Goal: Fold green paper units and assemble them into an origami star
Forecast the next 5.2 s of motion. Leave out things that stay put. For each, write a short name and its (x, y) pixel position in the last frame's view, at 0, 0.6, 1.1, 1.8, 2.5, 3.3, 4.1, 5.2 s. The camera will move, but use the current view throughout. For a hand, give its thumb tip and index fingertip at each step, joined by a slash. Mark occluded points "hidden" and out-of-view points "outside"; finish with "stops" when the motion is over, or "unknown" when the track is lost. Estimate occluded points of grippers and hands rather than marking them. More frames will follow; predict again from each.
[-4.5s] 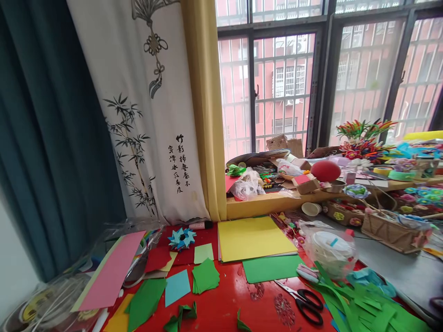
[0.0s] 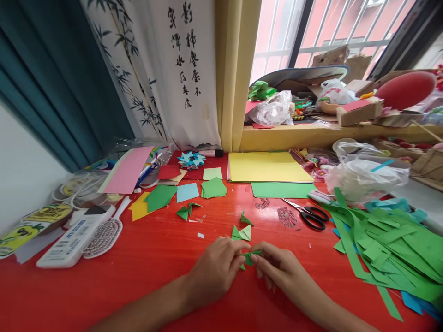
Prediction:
partly assembled green origami star: (239, 236) (236, 244) (234, 247) (224, 249) (236, 262) (248, 266) (246, 268) (245, 269)
folded green paper unit: (252, 256) (259, 235) (260, 227) (263, 229) (263, 238) (269, 265) (270, 270) (269, 269)
left hand: (242, 260)/(248, 250) (236, 247)/(238, 226) (231, 249)/(241, 226) (233, 236)/(230, 227) (242, 248)/(239, 253) (242, 271)/(250, 262) (245, 273)/(251, 264) (245, 275)/(250, 265)
right hand: (251, 258)/(250, 267) (262, 229)/(266, 231) (268, 226)/(269, 228) (271, 227)/(263, 223) (264, 240)/(263, 230) (274, 267)/(265, 260) stops

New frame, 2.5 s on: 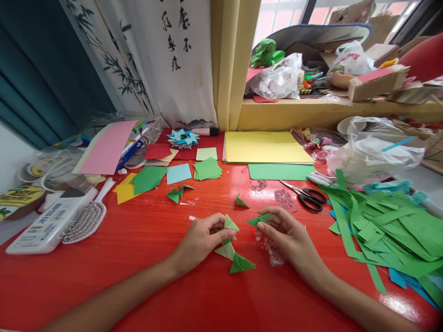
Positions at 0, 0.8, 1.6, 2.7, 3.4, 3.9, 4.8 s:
partly assembled green origami star: (229, 246) (242, 252) (240, 254) (239, 255) (239, 257) (239, 261) (240, 266)
folded green paper unit: (259, 220) (265, 249) (266, 254) (265, 254) (264, 260) (262, 266) (264, 273)
left hand: (236, 231)/(233, 236) (236, 256)/(244, 248) (238, 258)/(245, 250) (238, 259)/(245, 251) (237, 261)/(246, 251) (236, 262)/(248, 254) (237, 264)/(249, 254)
right hand: (261, 223)/(259, 213) (271, 252)/(262, 246) (272, 255)/(263, 250) (273, 253)/(263, 249) (274, 262)/(258, 251) (278, 264)/(254, 263) (277, 263)/(258, 268)

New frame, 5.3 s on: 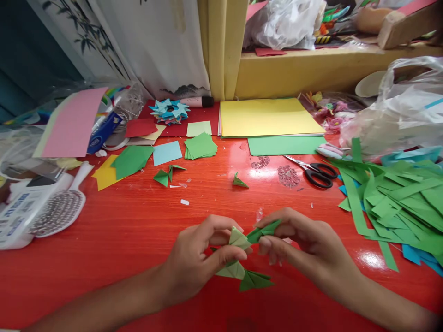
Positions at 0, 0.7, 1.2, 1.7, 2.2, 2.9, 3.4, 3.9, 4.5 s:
partly assembled green origami star: (237, 263) (230, 250) (224, 239) (221, 237) (217, 213) (224, 218) stops
folded green paper unit: (262, 232) (244, 219) (241, 213) (235, 210) (215, 184) hidden hidden hidden hidden
folded green paper unit: (239, 182) (239, 182) (239, 178) (261, 164) (255, 166) (258, 207) (264, 221) (259, 227) (259, 226)
left hand: (240, 249)/(237, 234) (236, 225)/(233, 228) (209, 189)/(212, 187) (227, 218)/(227, 209) (215, 193)/(213, 179) (219, 211)/(218, 209) (220, 219)/(229, 210) (222, 223)/(230, 213) (223, 222)/(232, 213)
right hand: (264, 241)/(264, 240) (255, 216)/(254, 210) (237, 181)/(235, 176) (258, 167)/(256, 160) (255, 172)/(244, 168) (247, 208)/(245, 209) (257, 220)/(243, 217) (254, 224)/(241, 220) (255, 226)/(244, 223)

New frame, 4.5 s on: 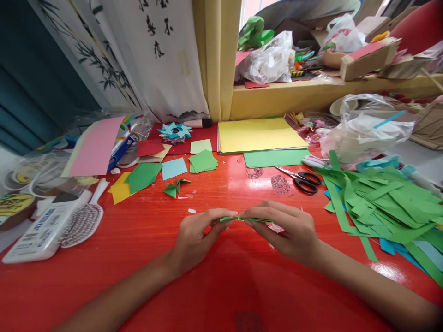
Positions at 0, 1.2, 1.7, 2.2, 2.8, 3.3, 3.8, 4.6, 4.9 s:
partly assembled green origami star: (228, 219) (234, 238) (233, 243) (233, 241) (233, 241) (232, 242) (225, 230) (229, 218) (229, 219)
folded green paper unit: (254, 219) (249, 211) (240, 218) (240, 216) (240, 216) (239, 218) (226, 203) hidden hidden
folded green paper unit: (170, 191) (170, 191) (170, 191) (189, 193) (217, 196) (239, 201) (249, 191) (250, 212) (248, 212)
left hand: (227, 223)/(234, 215) (230, 219)/(228, 231) (233, 220)/(223, 230) (179, 186)/(179, 184) (211, 195)/(214, 191) (232, 223)/(231, 203) (224, 210)/(220, 197) (226, 215)/(221, 212) (225, 214)/(220, 211)
right hand: (252, 222)/(243, 220) (241, 217)/(243, 231) (240, 209)/(246, 227) (255, 185)/(247, 203) (243, 203)/(237, 199) (246, 200)/(240, 196) (248, 194)/(244, 189) (251, 214)/(242, 215) (252, 214)/(243, 215)

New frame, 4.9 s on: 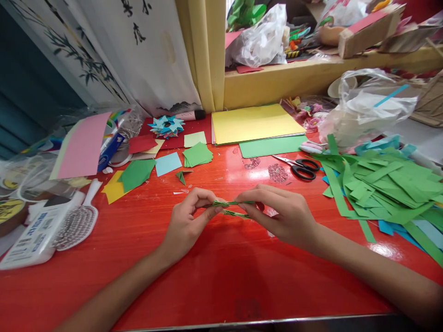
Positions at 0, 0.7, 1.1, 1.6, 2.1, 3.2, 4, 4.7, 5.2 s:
partly assembled green origami star: (224, 211) (225, 211) (225, 211) (225, 211) (236, 235) (229, 236) (229, 236) (229, 236) (221, 210)
folded green paper unit: (243, 203) (235, 206) (233, 207) (233, 207) (243, 205) (236, 209) (235, 209) (235, 209) (216, 189)
folded green paper unit: (182, 176) (182, 176) (182, 176) (182, 176) (182, 176) (198, 179) (230, 204) (241, 189) (247, 180)
left hand: (220, 207)/(214, 204) (220, 208)/(214, 205) (220, 208)/(214, 204) (220, 212)/(216, 207) (228, 216)/(226, 194) (194, 184)/(198, 183) (222, 203)/(226, 198) (228, 216)/(227, 199) (214, 199)/(214, 189)
right hand: (247, 204)/(237, 207) (248, 210)/(234, 211) (248, 211)/(233, 213) (247, 210)/(235, 213) (239, 211)/(231, 200) (247, 180)/(242, 185) (233, 203)/(233, 204) (242, 186)/(240, 189) (251, 181)/(245, 176)

